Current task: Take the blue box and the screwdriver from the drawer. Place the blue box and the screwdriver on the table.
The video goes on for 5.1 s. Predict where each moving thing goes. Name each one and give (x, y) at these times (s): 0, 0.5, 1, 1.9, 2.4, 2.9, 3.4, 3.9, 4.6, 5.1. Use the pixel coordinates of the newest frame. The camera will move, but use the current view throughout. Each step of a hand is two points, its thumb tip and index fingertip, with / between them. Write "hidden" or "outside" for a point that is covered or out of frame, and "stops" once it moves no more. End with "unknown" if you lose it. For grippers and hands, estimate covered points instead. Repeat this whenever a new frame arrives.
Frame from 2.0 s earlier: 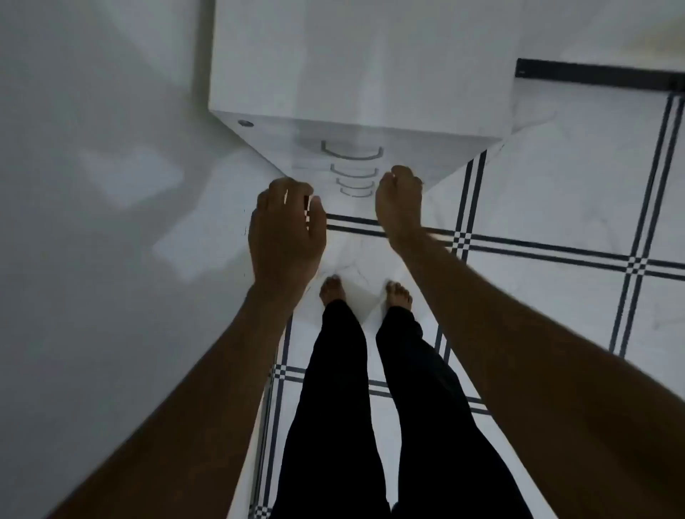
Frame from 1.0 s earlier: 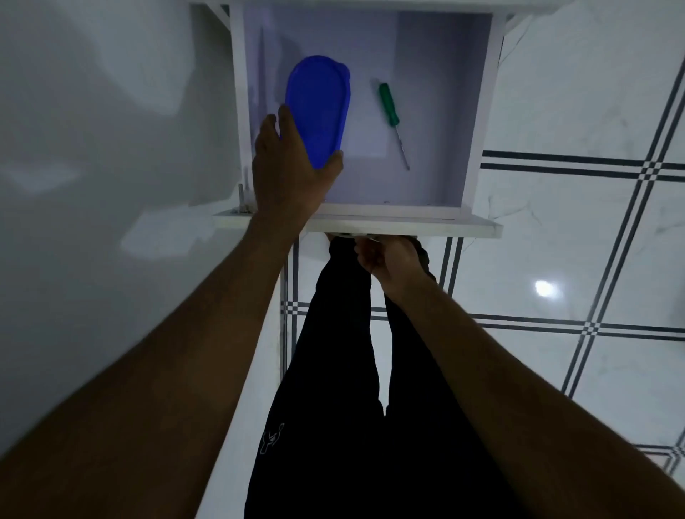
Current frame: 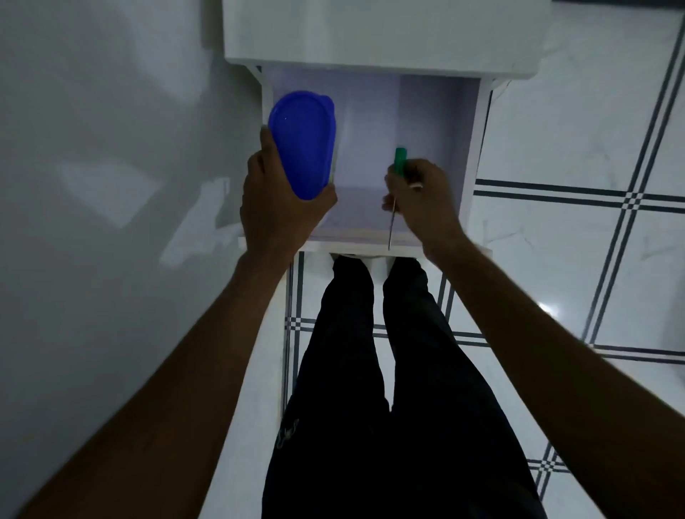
white cabinet drawer: (369, 161) (373, 160) (377, 117) (375, 87) (375, 87) hidden hidden hidden hidden hidden
oval box with blue lid: (302, 144) (280, 187) (268, 153) (284, 158) outside outside outside outside outside outside
green-handled screwdriver: (395, 195) (367, 289) (366, 222) (394, 161) outside outside outside outside outside outside
left hand: (334, 185)/(263, 128) (318, 224)/(238, 166) (312, 194)/(228, 134) (322, 207)/(244, 133) outside outside outside outside outside outside
right hand: (392, 177)/(392, 173) (366, 276)/(366, 264) (361, 215)/(395, 179) (391, 150)/(429, 103) outside outside outside outside outside outside

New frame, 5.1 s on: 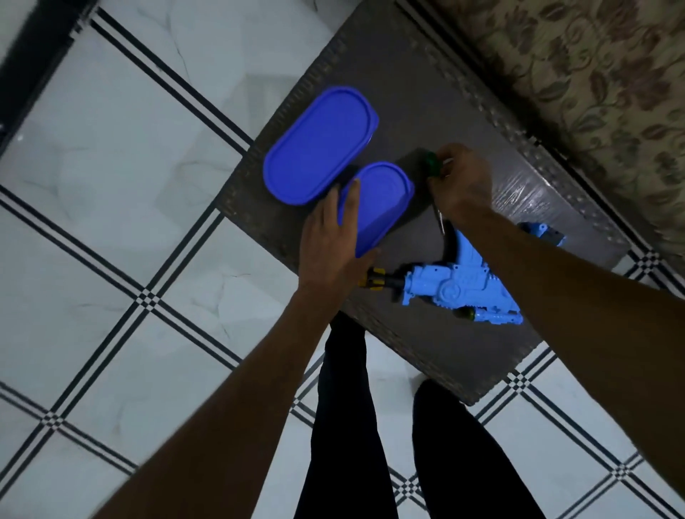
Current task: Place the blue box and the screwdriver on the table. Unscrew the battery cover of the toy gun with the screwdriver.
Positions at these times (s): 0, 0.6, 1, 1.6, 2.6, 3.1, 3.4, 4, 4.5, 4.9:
oval box with blue lid: (375, 207) (371, 227) (371, 227) (371, 227) (371, 227) (352, 233) (350, 231) (391, 207) (451, 80) (407, 79)
blue toy gun: (466, 287) (466, 287) (466, 287) (466, 287) (466, 287) (466, 287) (466, 287) (500, 285) stops
left hand: (377, 250)/(349, 183) (510, 419)/(449, 388) outside/(600, 501) outside (665, 384)/(631, 384) (443, 304)/(430, 309) (441, 307)/(429, 316) (511, 248)/(496, 273) (505, 233)/(487, 258) (511, 242)/(496, 265)
right hand: (434, 179)/(437, 161) (657, 276)/(628, 265) outside outside (545, 247)/(490, 260) (382, 254)/(344, 263) (379, 250)/(339, 263) (430, 222)/(375, 217) (496, 94)/(443, 80) (452, 104)/(400, 76)

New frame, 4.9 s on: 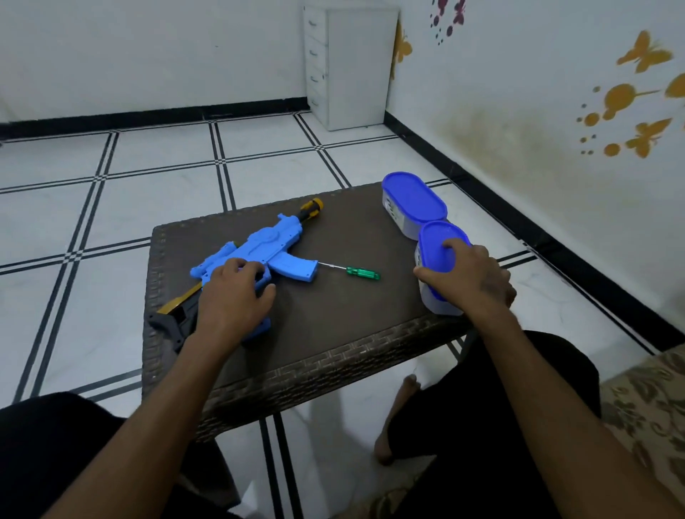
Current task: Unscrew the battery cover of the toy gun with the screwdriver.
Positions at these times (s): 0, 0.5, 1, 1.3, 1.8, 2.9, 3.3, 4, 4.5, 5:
green-handled screwdriver: (349, 271) (349, 271) (349, 271) (353, 266) (340, 271) (311, 289) (311, 289) (289, 287) (303, 285) (300, 292)
blue toy gun: (249, 257) (251, 256) (252, 258) (255, 263) (266, 277) stops
left hand: (272, 286)/(261, 271) (259, 278)/(245, 258) (251, 271)/(227, 252) (258, 278)/(230, 253) (287, 319)/(247, 275) (297, 317)/(250, 278) (297, 317)/(250, 278) (292, 308)/(256, 275) (292, 310)/(255, 283) (296, 315)/(258, 280)
right hand: (415, 266)/(447, 244) (403, 259)/(436, 235) (348, 256)/(354, 234) (358, 267)/(355, 257) (341, 256)/(351, 245) (308, 277)/(311, 251) (308, 276)/(310, 255) (269, 296)/(267, 286) (280, 293)/(277, 275) (286, 286)/(280, 266)

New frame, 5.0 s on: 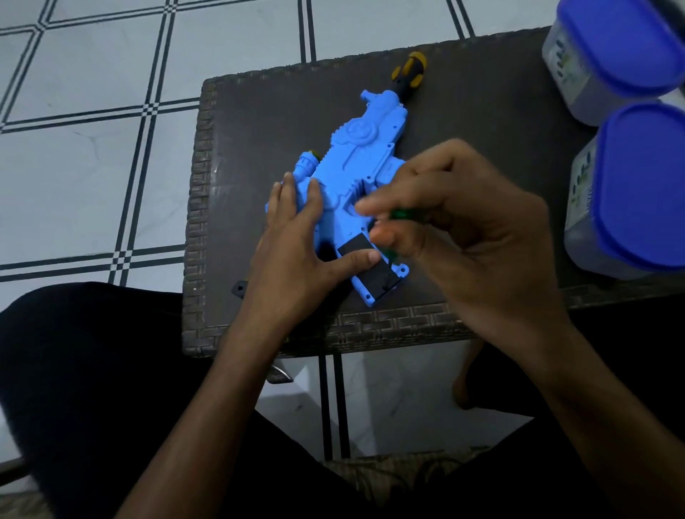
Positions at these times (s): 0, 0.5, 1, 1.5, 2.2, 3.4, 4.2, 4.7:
green-handled screwdriver: (394, 241) (383, 240) (390, 237) (397, 240) (394, 236) (393, 246) (410, 237) (392, 242)
right hand: (370, 225)/(367, 188) (371, 238)/(353, 186) (381, 227)/(364, 176) (397, 228)/(367, 196) (372, 237)/(362, 220) (360, 252)/(355, 216) (395, 228)/(366, 202) (373, 247)/(362, 218)

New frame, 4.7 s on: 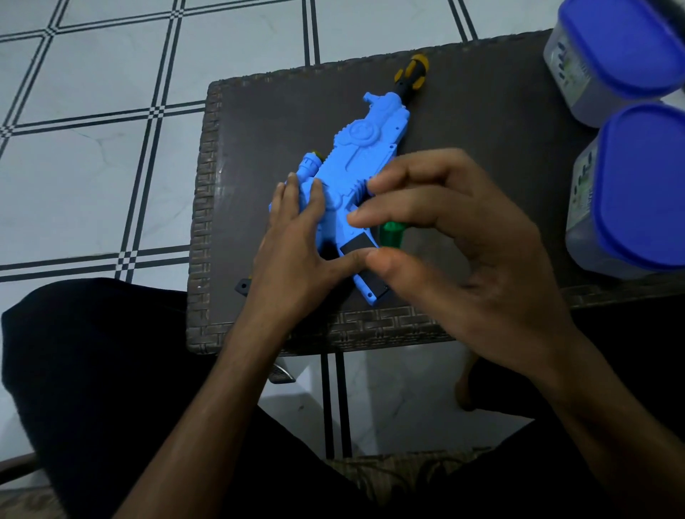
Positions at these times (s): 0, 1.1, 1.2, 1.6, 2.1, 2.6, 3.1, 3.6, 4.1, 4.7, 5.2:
green-handled screwdriver: (392, 238) (413, 234) (427, 224) (516, 164) (527, 157) (510, 178) (505, 186) (499, 186) stops
blue toy gun: (342, 180) (341, 181) (341, 180) (343, 180) (348, 180) (352, 172) (349, 171) (322, 168) stops
black battery cover: (366, 265) (366, 265) (366, 265) (366, 265) (366, 265) (366, 265) (366, 265) (366, 265) (348, 245) (346, 241) (357, 250)
left hand: (372, 246)/(323, 179) (382, 250)/(320, 181) (381, 251)/(317, 179) (379, 251)/(317, 177) (378, 255)/(319, 176) (392, 221)/(334, 154) (369, 212)/(328, 154) (319, 186)/(297, 152) (310, 197)/(292, 153) (311, 193)/(292, 152) (310, 190)/(292, 153)
right hand: (374, 244)/(363, 215) (415, 211)/(412, 174) (434, 193)/(438, 150) (535, 131)/(543, 107) (546, 136)/(559, 117) (514, 188)/(499, 176) (501, 213)/(499, 184) (347, 235)/(357, 231) (335, 235)/(364, 240) (335, 228)/(361, 239) (342, 236)/(358, 240)

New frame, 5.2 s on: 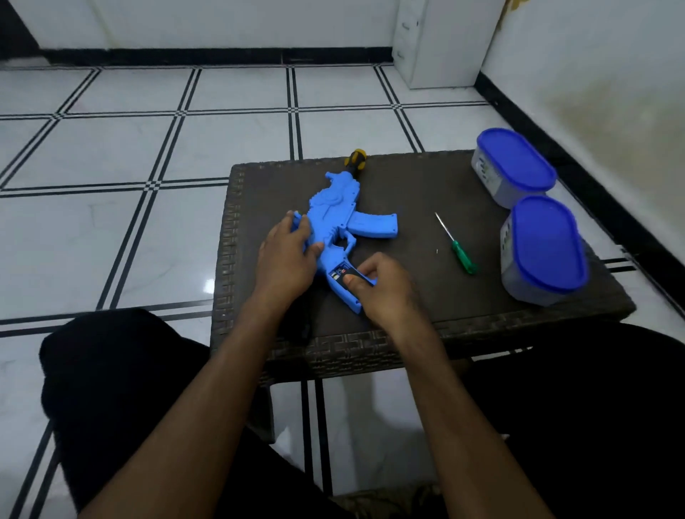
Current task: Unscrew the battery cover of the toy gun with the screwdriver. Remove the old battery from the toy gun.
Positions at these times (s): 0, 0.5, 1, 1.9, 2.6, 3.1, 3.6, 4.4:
green-handled screwdriver: (455, 244) (455, 244) (458, 243) (405, 222) (413, 241) (394, 245) (391, 248) (397, 246)
black battery cover: (356, 285) (425, 271) (422, 281) stops
left hand: (317, 242)/(303, 216) (318, 241)/(301, 214) (331, 275)/(331, 245) (338, 285)/(344, 264) stops
right hand: (345, 274)/(357, 277) (420, 278)/(422, 253) (454, 260)/(454, 245) (422, 211)/(423, 209) (417, 210)/(418, 210) (386, 220)/(385, 222) (382, 244)/(383, 228) (393, 230)/(394, 222)

